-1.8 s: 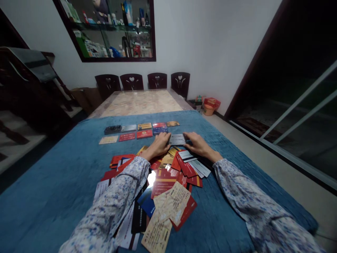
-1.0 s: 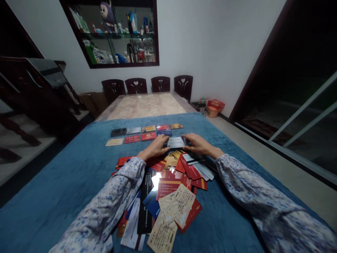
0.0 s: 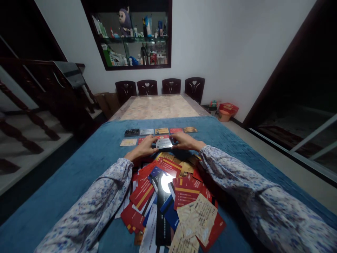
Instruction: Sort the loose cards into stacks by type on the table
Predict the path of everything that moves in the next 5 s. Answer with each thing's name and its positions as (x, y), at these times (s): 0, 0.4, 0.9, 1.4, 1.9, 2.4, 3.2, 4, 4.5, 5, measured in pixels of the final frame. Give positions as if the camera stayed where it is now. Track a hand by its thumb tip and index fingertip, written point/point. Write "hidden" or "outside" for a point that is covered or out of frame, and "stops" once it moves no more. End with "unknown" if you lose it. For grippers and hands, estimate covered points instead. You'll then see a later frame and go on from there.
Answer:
pale grey printed cards: (164, 143) (153, 139) (147, 134) (146, 132) stops
left hand: (157, 150)/(159, 144) (148, 146)/(150, 140) (143, 142)/(145, 136) (142, 138)/(144, 134) (141, 137)/(143, 134) (141, 137)/(144, 134) (141, 137)/(145, 132) (145, 134)/(146, 133) (152, 137)/(154, 139) (167, 144)/(170, 145)
right hand: (172, 148)/(170, 142) (162, 143)/(161, 139) (156, 140)/(156, 135) (153, 137)/(153, 132) (153, 136)/(153, 132) (154, 136)/(154, 134) (154, 136)/(154, 134) (157, 131)/(155, 129) (166, 134)/(163, 134) (178, 139)/(175, 139)

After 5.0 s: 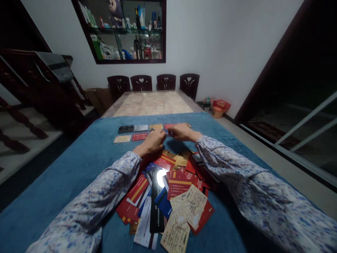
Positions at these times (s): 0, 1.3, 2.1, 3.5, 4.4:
pale grey printed cards: hidden (201, 157) (199, 154) (196, 146) (196, 143)
left hand: (161, 140)/(165, 141) (199, 165)/(195, 161) (195, 159)/(191, 159) (189, 147)/(192, 148) (186, 144)/(192, 139)
right hand: (171, 135)/(169, 135) (204, 150)/(200, 151) (202, 155)/(199, 154) (204, 148)/(199, 146) (205, 145)/(202, 141)

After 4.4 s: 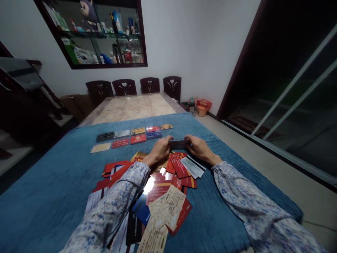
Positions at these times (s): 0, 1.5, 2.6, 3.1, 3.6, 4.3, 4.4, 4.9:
pale grey printed cards: (179, 144) (178, 143) (178, 144) (177, 143) (169, 143) (152, 145) (149, 146) (137, 144)
left hand: (169, 146)/(173, 141) (168, 147)/(172, 141) (172, 150)/(172, 141) (171, 150)/(170, 143) (162, 151)/(162, 144) (145, 153)/(146, 146) (142, 154)/(143, 147) (130, 152)/(131, 146)
right hand: (186, 144)/(183, 141) (186, 147)/(181, 139) (185, 149)/(182, 141) (185, 148)/(182, 142) (178, 148)/(176, 145) (161, 149)/(159, 145) (159, 149)/(156, 146) (146, 147)/(144, 144)

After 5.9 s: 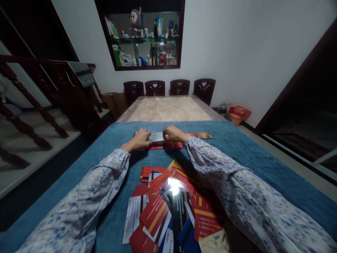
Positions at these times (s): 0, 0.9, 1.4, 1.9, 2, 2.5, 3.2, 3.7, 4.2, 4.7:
left hand: (150, 143)/(151, 138) (149, 140)/(151, 136) (150, 140)/(152, 137) (149, 140)/(151, 138) (149, 140)/(151, 138) (151, 138)/(154, 133) (168, 141)/(168, 143) (191, 149)/(191, 152) (210, 163)/(211, 165) (239, 190)/(243, 190)
right hand: (165, 142)/(164, 137) (163, 141)/(162, 136) (163, 140)/(162, 136) (163, 140)/(163, 137) (163, 140)/(163, 137) (163, 137)/(161, 131) (182, 137)/(179, 136) (199, 144)/(196, 143) (220, 154)/(216, 154) (235, 163)/(230, 163)

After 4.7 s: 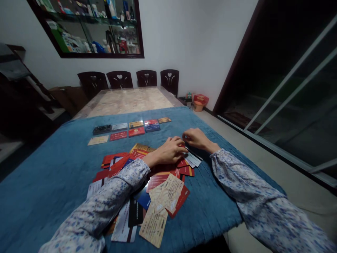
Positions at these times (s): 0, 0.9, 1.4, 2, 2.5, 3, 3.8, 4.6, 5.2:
pale grey printed cards: (193, 159) (183, 150) (181, 148) (178, 145) (175, 143) (173, 142) (172, 142) (168, 138) (169, 136)
white card with black stripe: hidden (186, 156) (184, 154) (180, 154) (175, 151) (173, 150) stops
left hand: (184, 155)/(187, 155) (175, 146)/(179, 147) (174, 146)/(177, 149) (180, 152)/(173, 148) (172, 146)/(171, 148) (169, 144)/(166, 150) unknown
right hand: (184, 138)/(182, 139) (181, 143)/(174, 141) (180, 144)/(174, 141) (184, 141)/(176, 141) (182, 143)/(174, 140) (178, 142)/(175, 141) (177, 142)/(173, 141) (175, 136)/(171, 135) (177, 136)/(172, 132)

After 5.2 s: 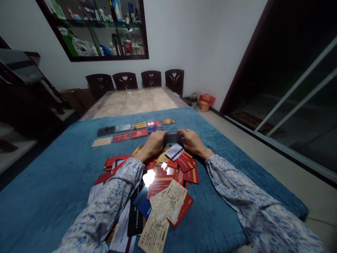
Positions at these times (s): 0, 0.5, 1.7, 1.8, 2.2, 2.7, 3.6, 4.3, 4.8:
pale grey printed cards: (172, 138) (171, 138) (172, 137) (172, 137) (171, 137) (167, 137) (146, 138) (132, 135) (127, 132)
left hand: (163, 140)/(168, 136) (162, 142)/(166, 137) (163, 144)/(166, 133) (163, 143)/(166, 133) (164, 144)/(166, 134) (159, 144)/(162, 137) (137, 144)/(141, 136) (124, 141)/(127, 135) (120, 137)/(123, 132)
right hand: (181, 139)/(176, 134) (181, 141)/(175, 134) (179, 141)/(175, 131) (179, 142)/(175, 131) (178, 142)/(175, 133) (174, 142)/(171, 134) (153, 142)/(152, 137) (139, 138)/(139, 133) (134, 136)/(134, 130)

